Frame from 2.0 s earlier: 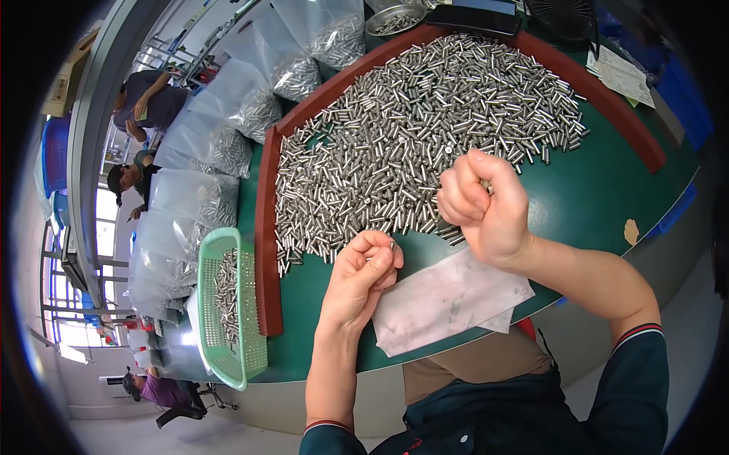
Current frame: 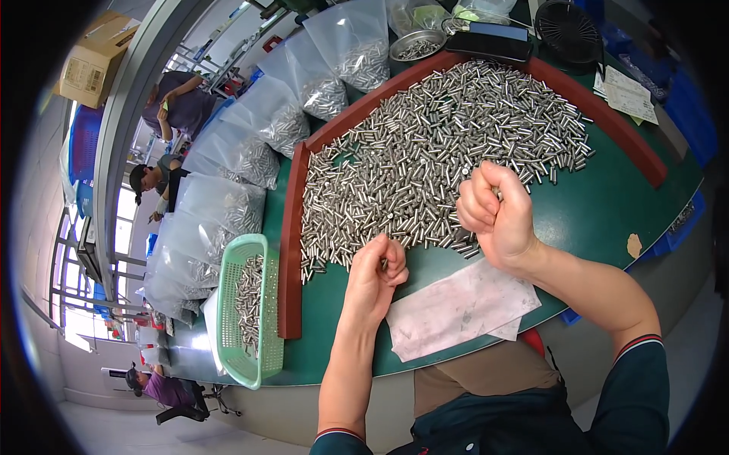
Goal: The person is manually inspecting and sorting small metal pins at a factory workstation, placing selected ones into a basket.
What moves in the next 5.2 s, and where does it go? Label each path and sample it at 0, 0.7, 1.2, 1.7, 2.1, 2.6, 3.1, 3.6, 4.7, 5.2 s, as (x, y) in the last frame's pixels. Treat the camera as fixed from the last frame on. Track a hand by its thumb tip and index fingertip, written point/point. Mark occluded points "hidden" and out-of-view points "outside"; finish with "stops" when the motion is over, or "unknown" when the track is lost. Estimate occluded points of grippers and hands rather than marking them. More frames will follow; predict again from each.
left hand: (384, 238)/(394, 253) (408, 247)/(420, 250) (398, 243)/(405, 257) (422, 257)/(416, 251) (422, 260)/(421, 251) (398, 251)/(402, 245) (399, 245)/(411, 240) (411, 268)/(415, 273) (403, 252)/(415, 249) (400, 249)/(415, 247)

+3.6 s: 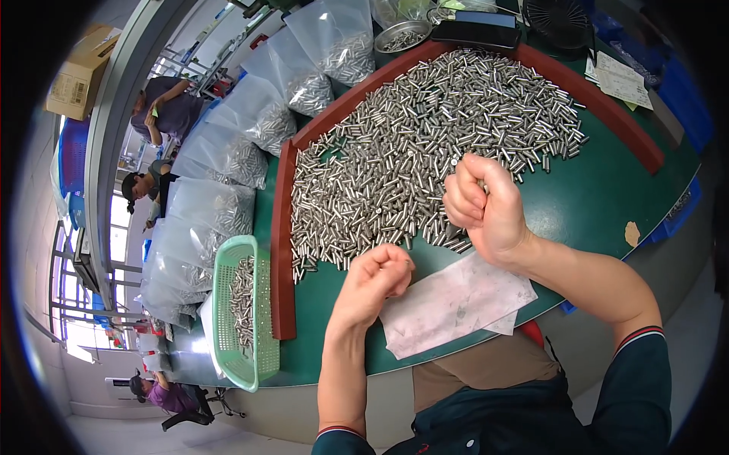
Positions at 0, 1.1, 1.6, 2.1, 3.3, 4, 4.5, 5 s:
left hand: (403, 264)/(407, 268) (394, 248)/(406, 244) (390, 245)/(406, 242) (360, 233)/(378, 255) (389, 244)/(389, 236) (390, 246)/(396, 239) (375, 237)/(394, 236) (203, 296)/(207, 289)

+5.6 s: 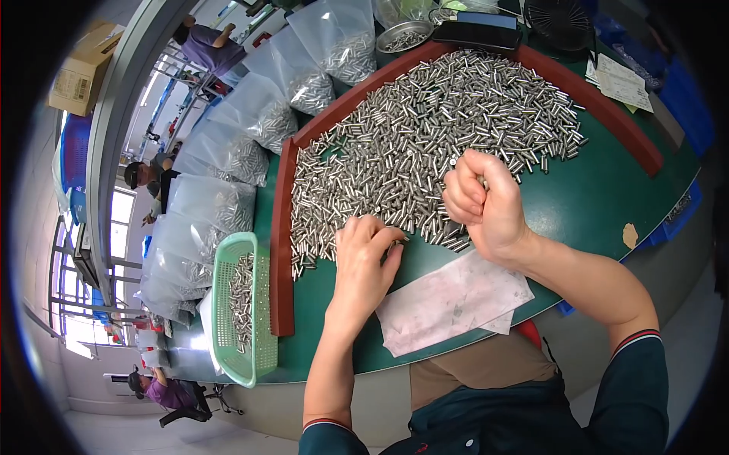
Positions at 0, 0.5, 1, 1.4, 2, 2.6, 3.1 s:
small dark metal hand tool: hidden hidden hidden (438, 266) (434, 264) (433, 266) (443, 243)
small steel pin: hidden (405, 234) (403, 246) (429, 274) (429, 269) (429, 270) (400, 253)
left hand: (389, 247)/(391, 239) (397, 240)/(396, 235) (401, 251)/(400, 247) (421, 279)/(416, 278) (421, 276)/(415, 275) (421, 276)/(416, 275) (396, 258)/(399, 255)
right hand: (465, 157)/(483, 197) (464, 158)/(480, 198) (462, 162)/(480, 201) (438, 205)/(462, 245) (440, 201)/(459, 242) (434, 211)/(456, 253) (456, 178)/(473, 224)

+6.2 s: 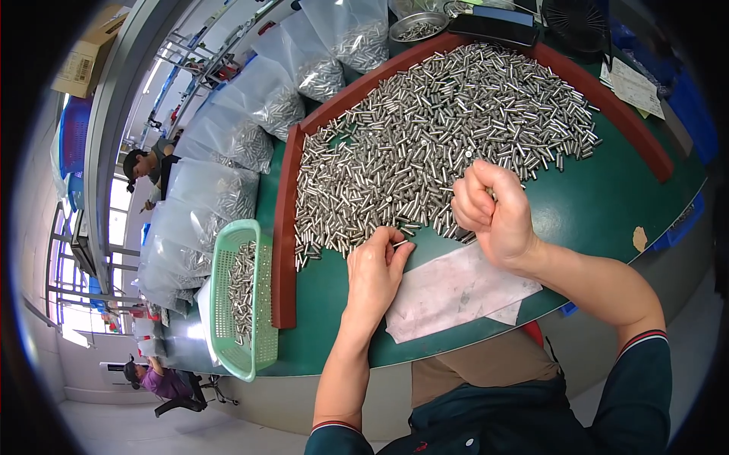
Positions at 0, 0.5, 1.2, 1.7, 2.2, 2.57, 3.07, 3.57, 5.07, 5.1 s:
small dark metal hand tool: hidden (468, 237) (469, 238) (453, 261) hidden hidden hidden (445, 263) (450, 249) (450, 248)
small steel pin: (400, 243) (400, 241) (401, 243) (436, 268) (436, 268) (436, 268) (438, 267) (438, 267) hidden hidden
left hand: (404, 246)/(394, 241) (387, 239)/(391, 236) (394, 240)/(406, 240) (429, 274)/(422, 271) (427, 275)/(419, 274) (430, 274)/(420, 274) (431, 271)/(421, 273) (430, 273)/(420, 275) (395, 248)/(386, 242) (394, 248)/(386, 243)

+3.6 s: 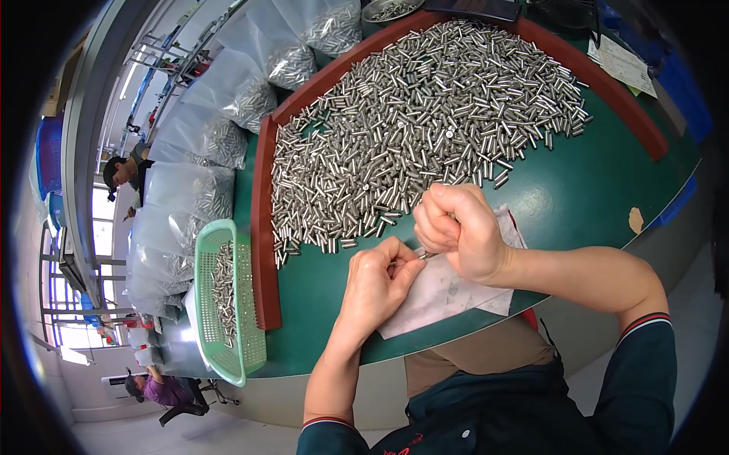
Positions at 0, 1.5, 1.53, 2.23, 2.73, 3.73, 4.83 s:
small dark metal hand tool: (429, 254) (434, 238) (434, 237) (435, 235) (436, 233) (439, 248) hidden
small steel pin: hidden (383, 228) (383, 227) (369, 221) (378, 225) (428, 255) hidden
left hand: (415, 262)/(405, 265) (376, 238)/(367, 232) (375, 238)/(366, 233) (361, 228)/(372, 218) (374, 231)/(379, 221) (420, 263)/(411, 262) (417, 259)/(410, 264)
right hand: (431, 187)/(458, 231) (445, 170)/(469, 216) (445, 170)/(469, 216) unknown

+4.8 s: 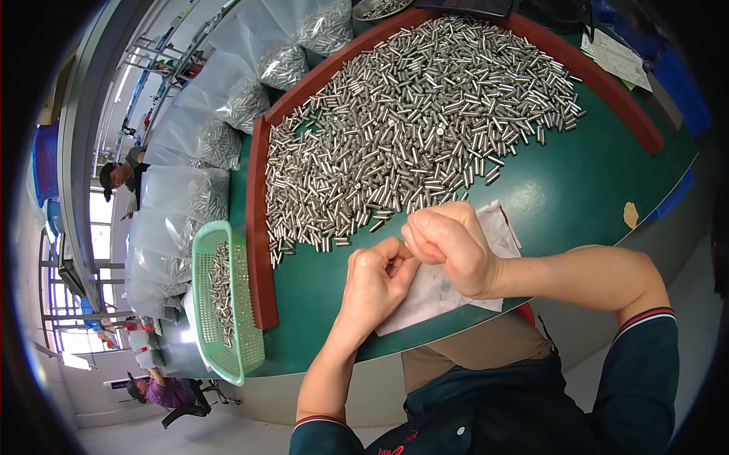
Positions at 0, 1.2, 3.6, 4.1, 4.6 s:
small steel pin: hidden hidden (391, 227) (394, 219) (366, 220)
left hand: (411, 257)/(404, 262) (387, 226)/(372, 226) (386, 236)/(381, 229) (388, 228)/(383, 227) (354, 223)/(356, 230)
right hand: (419, 222)/(437, 249) (448, 143)/(470, 191) stops

